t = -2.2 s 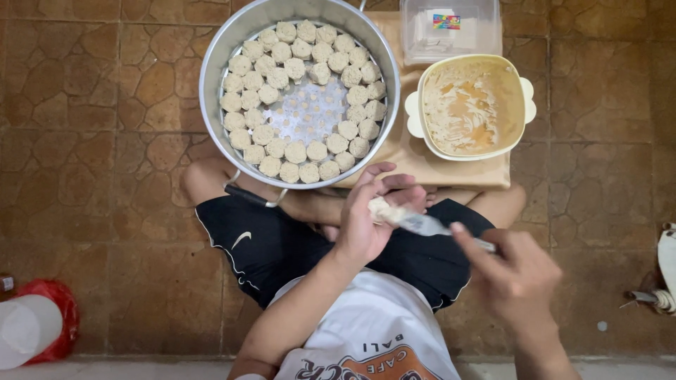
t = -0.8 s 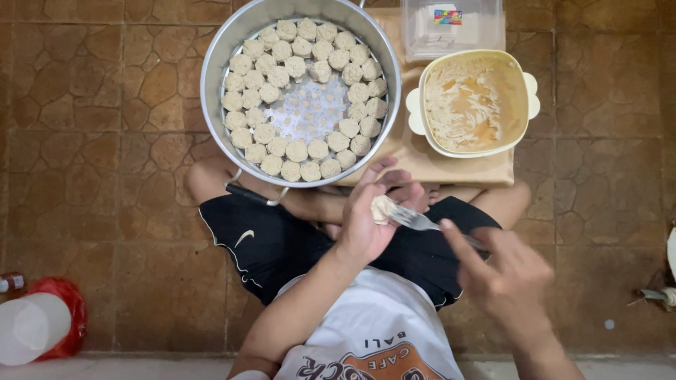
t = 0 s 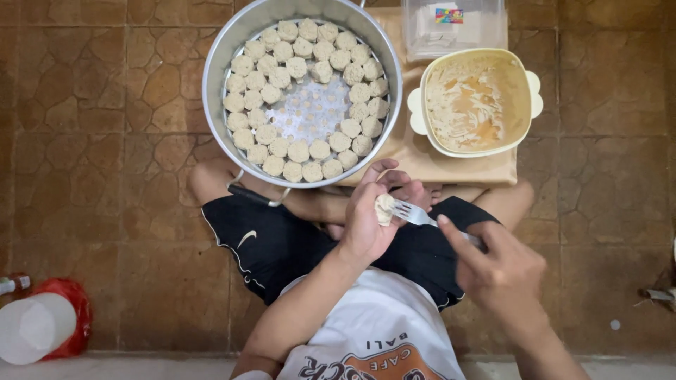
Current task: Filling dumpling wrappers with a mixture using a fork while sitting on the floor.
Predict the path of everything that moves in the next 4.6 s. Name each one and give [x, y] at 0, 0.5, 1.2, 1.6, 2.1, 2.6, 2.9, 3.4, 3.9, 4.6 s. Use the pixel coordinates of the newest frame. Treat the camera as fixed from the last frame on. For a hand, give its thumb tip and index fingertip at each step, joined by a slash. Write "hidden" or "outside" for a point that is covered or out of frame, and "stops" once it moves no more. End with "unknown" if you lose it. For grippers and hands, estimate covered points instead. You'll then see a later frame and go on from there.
metal fork: [432, 222] [438, 226] [442, 226] [447, 224] [441, 221] [436, 227] [435, 228] [434, 226] [430, 226] [439, 225]
left hand: [384, 187]/[392, 162] [377, 184]/[387, 151] [381, 190]/[400, 149] [387, 188]/[395, 161] [386, 189]/[396, 166] [380, 183]/[392, 167] [377, 184]/[386, 167] [378, 182]/[389, 168] [381, 185]/[391, 168] [378, 171]/[404, 153]
right hand: [470, 248]/[442, 219] [476, 250]/[450, 219] [479, 246]/[453, 220] [487, 243]/[463, 219] [480, 242]/[451, 214] [477, 251]/[448, 221] [476, 251]/[447, 221] [475, 257]/[446, 222] [468, 250]/[441, 221] [476, 247]/[449, 220]

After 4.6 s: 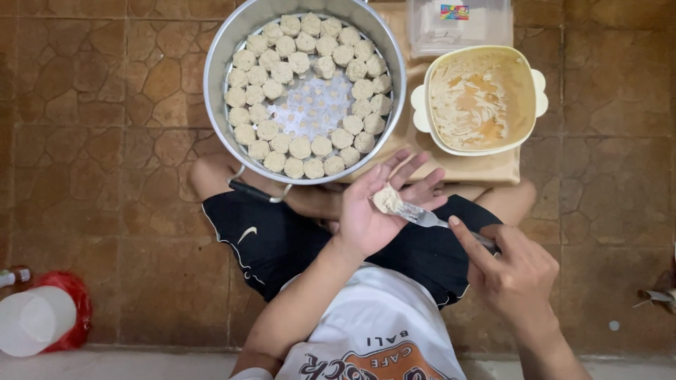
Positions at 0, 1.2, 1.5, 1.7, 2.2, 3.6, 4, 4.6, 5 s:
metal fork: [443, 223] [442, 221] [432, 221] [433, 221] [425, 222] [523, 120] [499, 125] stops
filled dumpling: [387, 199] [377, 204] [380, 202] [382, 205] [381, 205] [387, 187] [405, 171] [412, 163] [415, 163]
left hand: [381, 167]/[407, 149] [383, 186]/[387, 162] [382, 173]/[390, 163] [386, 180]/[391, 163] [382, 177]/[389, 166] [380, 159]/[407, 151] [401, 144]/[425, 140] [411, 139]/[432, 142] [414, 138]/[435, 141]
right hand: [480, 246]/[453, 217] [479, 245]/[450, 215] [467, 244]/[441, 215] [470, 246]/[443, 215] [459, 244]/[433, 218] [565, 143]/[562, 146] [509, 122]/[522, 127] [501, 122]/[515, 132] [506, 117]/[512, 127]

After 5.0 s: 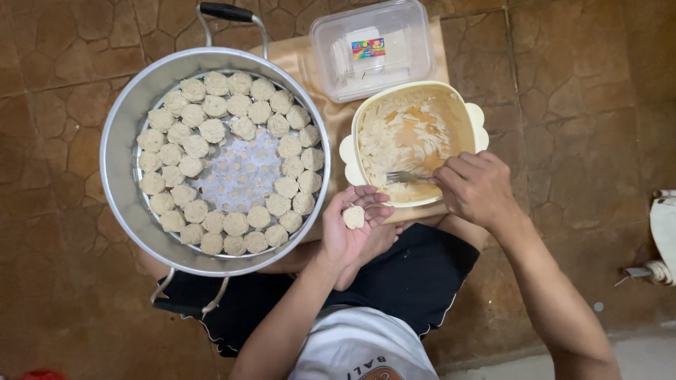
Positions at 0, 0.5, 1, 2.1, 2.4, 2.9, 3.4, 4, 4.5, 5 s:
metal fork: [427, 178] [426, 177] [431, 175] [411, 243] [401, 268] [382, 314] [373, 315] [378, 320] [372, 314] [377, 311]
filled dumpling: [354, 217] [354, 216] [352, 218] [353, 238] [349, 262] [331, 277] [312, 296] [317, 295] [308, 290] [319, 300]
left hand: [349, 190]/[371, 189] [350, 188]/[371, 189] [349, 192]/[371, 190] [348, 209]/[372, 194] [345, 237]/[363, 217] [323, 257]/[332, 232] [306, 277]/[313, 249] [314, 280]/[322, 249] [297, 267]/[305, 242] [307, 277]/[326, 253]
right hand: [434, 172]/[443, 179] [437, 172]/[444, 175] [438, 174]/[447, 176] [430, 240]/[437, 243] [430, 260]/[443, 265] [403, 312]/[417, 322] [404, 320]/[406, 329] [405, 327]/[395, 325] [403, 317]/[400, 324] [406, 316]/[399, 318]

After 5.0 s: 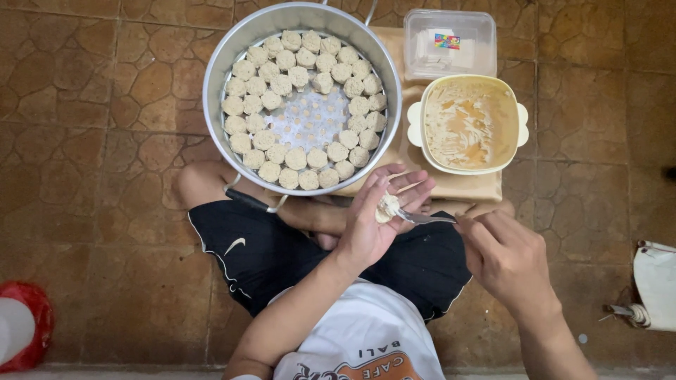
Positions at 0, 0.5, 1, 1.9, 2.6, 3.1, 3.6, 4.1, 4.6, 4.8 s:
left hand: [384, 180]/[401, 167] [385, 193]/[386, 169] [391, 185]/[408, 168] [383, 190]/[386, 168] [370, 175]/[393, 168] [381, 187]/[382, 170] [360, 172]/[380, 167] [377, 186]/[382, 168] [382, 184]/[390, 171] [380, 185]/[394, 172]
right hand: [467, 224]/[463, 221] [480, 219]/[478, 225] [490, 222]/[482, 226] [472, 242]/[458, 219] [468, 247]/[455, 227] [483, 251]/[460, 232] [481, 251]/[466, 232] [466, 241]/[453, 229] [473, 239]/[455, 222] [465, 244]/[443, 218]

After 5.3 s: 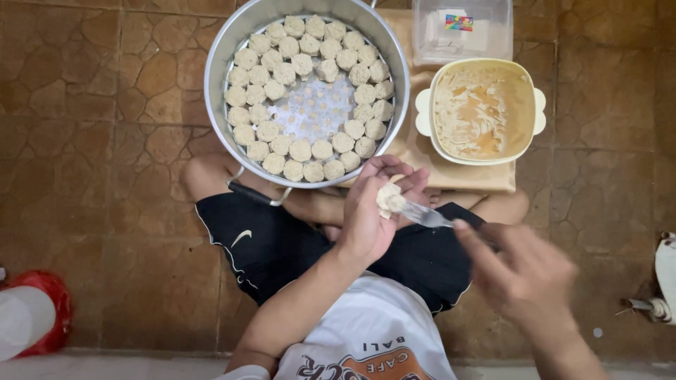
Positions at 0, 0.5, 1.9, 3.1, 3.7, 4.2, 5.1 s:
metal fork: [448, 223] [438, 226] [445, 224] [427, 223] [438, 222] [439, 226] [437, 218]
filled dumpling: [389, 199] [387, 198] [375, 200] [377, 203] [371, 200] [374, 200] [376, 195]
left hand: [385, 176]/[395, 161] [385, 176]/[394, 161] [372, 170]/[378, 150] [376, 177]/[377, 156] [370, 173]/[371, 158] [372, 173]/[373, 157] [377, 171]/[381, 142]
right hand: [483, 246]/[458, 220] [473, 253]/[447, 219] [475, 238]/[458, 223] [457, 247]/[437, 220] [472, 245]/[449, 217] [471, 241]/[451, 223] [464, 230]/[446, 212]

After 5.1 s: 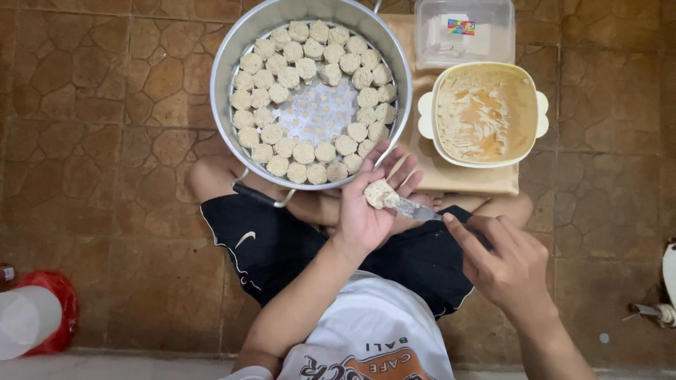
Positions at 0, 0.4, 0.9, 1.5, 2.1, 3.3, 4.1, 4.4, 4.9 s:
left hand: [380, 169]/[385, 141] [376, 175]/[376, 154] [368, 178]/[385, 150] [377, 173]/[380, 156] [379, 178]/[385, 159] [386, 183]/[392, 161] [373, 172]/[384, 158] [378, 179]/[387, 162] [379, 177]/[384, 158]
right hand: [468, 230]/[449, 211] [469, 243]/[447, 221] [475, 235]/[451, 210] [458, 238]/[439, 221] [467, 231]/[447, 212] [466, 232]/[442, 210] [473, 240]/[450, 214] [482, 247]/[454, 220] [480, 248]/[452, 224]

